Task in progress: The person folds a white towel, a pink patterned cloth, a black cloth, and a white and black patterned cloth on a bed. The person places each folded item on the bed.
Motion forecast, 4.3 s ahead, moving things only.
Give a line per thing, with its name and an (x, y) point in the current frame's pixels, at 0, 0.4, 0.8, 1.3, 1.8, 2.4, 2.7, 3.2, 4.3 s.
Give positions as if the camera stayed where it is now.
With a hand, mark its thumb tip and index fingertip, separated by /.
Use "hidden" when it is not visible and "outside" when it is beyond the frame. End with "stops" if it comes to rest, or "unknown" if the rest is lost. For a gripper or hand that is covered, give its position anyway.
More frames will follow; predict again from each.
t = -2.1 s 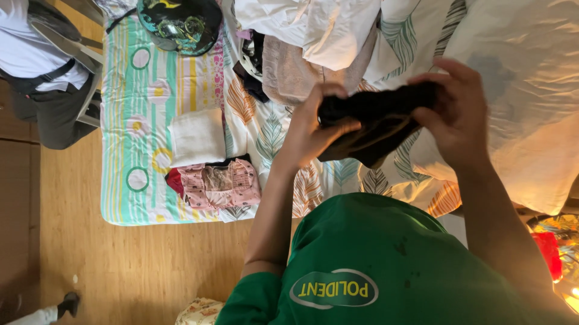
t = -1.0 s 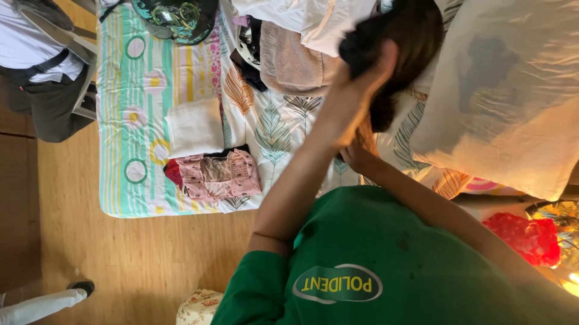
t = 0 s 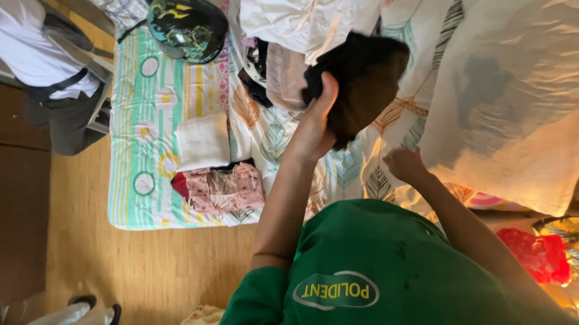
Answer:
black cloth shorts: (360, 83) (364, 123) (372, 104) (362, 106) (351, 138) (355, 126) (356, 120) (359, 121) (360, 124)
left hand: (327, 80)/(359, 72) (340, 101)/(353, 94) (355, 105)/(352, 90) (327, 141)/(332, 132) (315, 175)/(320, 169) (334, 133)/(337, 120) (340, 116)/(337, 105) (350, 136)/(352, 123) (339, 128)/(331, 128)
right hand: (382, 150)/(385, 129) (399, 99)/(385, 83) (394, 105)/(391, 81) (368, 154)/(373, 143) (352, 188)/(355, 178) (372, 147)/(377, 138) (379, 131)/(396, 124) (352, 135)/(357, 123) (376, 139)/(384, 142)

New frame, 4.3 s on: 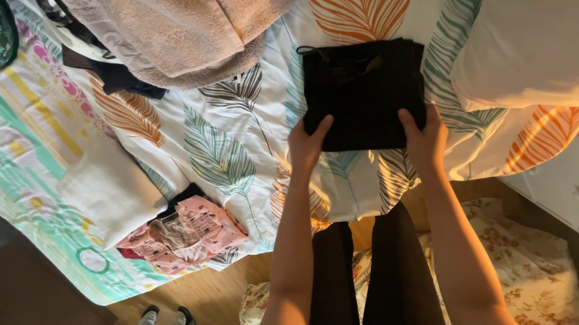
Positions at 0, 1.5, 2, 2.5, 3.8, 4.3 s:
black cloth shorts: (364, 96) (374, 163) (363, 207) (362, 241) (221, 256) (225, 241)
left hand: (329, 120)/(315, 117) (343, 154)/(329, 160) (337, 201)/(313, 176) (333, 233)/(334, 212) (221, 269)/(205, 253) (239, 245)/(233, 229)
right hand: (401, 112)/(418, 109) (394, 180)/(400, 169) (371, 219)/(377, 207) (372, 245)/(376, 235) (260, 247)/(271, 235) (239, 246)/(234, 229)

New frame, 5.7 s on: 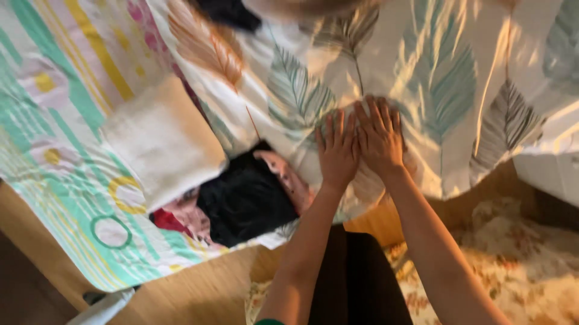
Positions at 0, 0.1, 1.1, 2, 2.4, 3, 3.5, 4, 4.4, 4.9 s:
white and black patterned cloth: outside outside outside (461, 8) outside hidden hidden hidden hidden hidden
left hand: (356, 140)/(349, 117) (358, 133)/(351, 110) (377, 56)/(354, 34) (392, 94)/(400, 72) (504, 161)/(489, 121) outside unknown
right hand: (359, 131)/(358, 107) (363, 123)/(361, 99) (362, 17)/(372, 8) (449, 139)/(458, 141) (477, 100)/(455, 103) outside unknown

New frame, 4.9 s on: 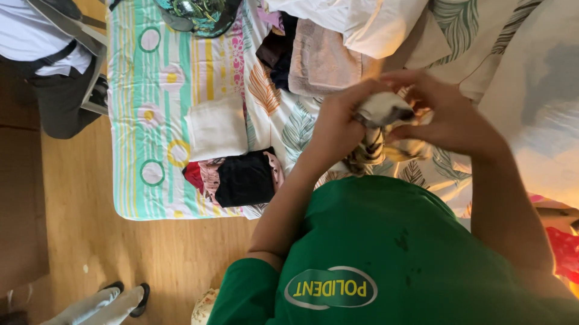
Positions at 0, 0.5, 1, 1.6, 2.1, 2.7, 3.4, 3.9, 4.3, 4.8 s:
white and black patterned cloth: (385, 131) (391, 115) (367, 115) (368, 123) (381, 130) (389, 109) (388, 116) (388, 119) (386, 123) (389, 120)
left hand: (378, 115)/(389, 90) (398, 118)/(396, 87) (357, 93)/(339, 61) (340, 99)/(336, 78) (400, 117)/(391, 88) (381, 86)/(376, 60) (369, 77)/(360, 72) (376, 87)/(370, 86) (398, 104)/(392, 78) (390, 98)/(388, 88)
right hand: (392, 131)/(388, 89) (400, 98)/(395, 83) (396, 114)/(401, 97) (405, 124)/(405, 120) (397, 100)/(388, 85) (449, 71)/(438, 62) (441, 78)/(440, 60) (419, 86)/(431, 60) (411, 92)/(417, 80) (435, 74)/(443, 71)

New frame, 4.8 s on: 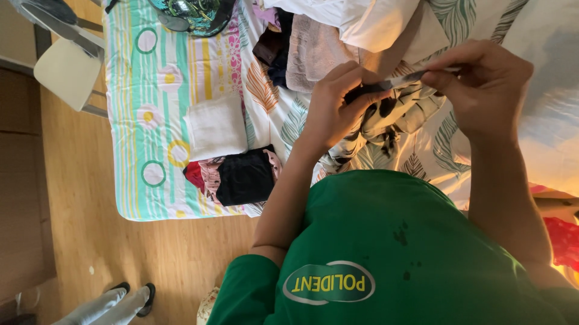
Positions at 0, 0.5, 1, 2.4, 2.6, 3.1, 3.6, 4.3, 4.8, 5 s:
white and black patterned cloth: (385, 117) (373, 121) (376, 124) (398, 124) (408, 111) (416, 110) (374, 122) (377, 119) (368, 121) (360, 121)
left hand: (384, 96)/(382, 86) (381, 83)/(378, 79) (391, 94)/(389, 88) (409, 103)/(408, 86) (399, 106)/(398, 85) (380, 99)/(376, 87) (383, 96)/(379, 82) (349, 99)/(339, 90) (332, 85)/(328, 79) (330, 85)/(326, 78)
right hand: (430, 70)/(438, 67) (449, 72)/(425, 101) (408, 90)/(408, 85) (434, 79)/(440, 77) (484, 68)/(491, 68) (519, 66)/(530, 58) (391, 113)/(384, 76) (431, 84)/(428, 76) (422, 81)/(418, 71) (417, 82)/(415, 72)

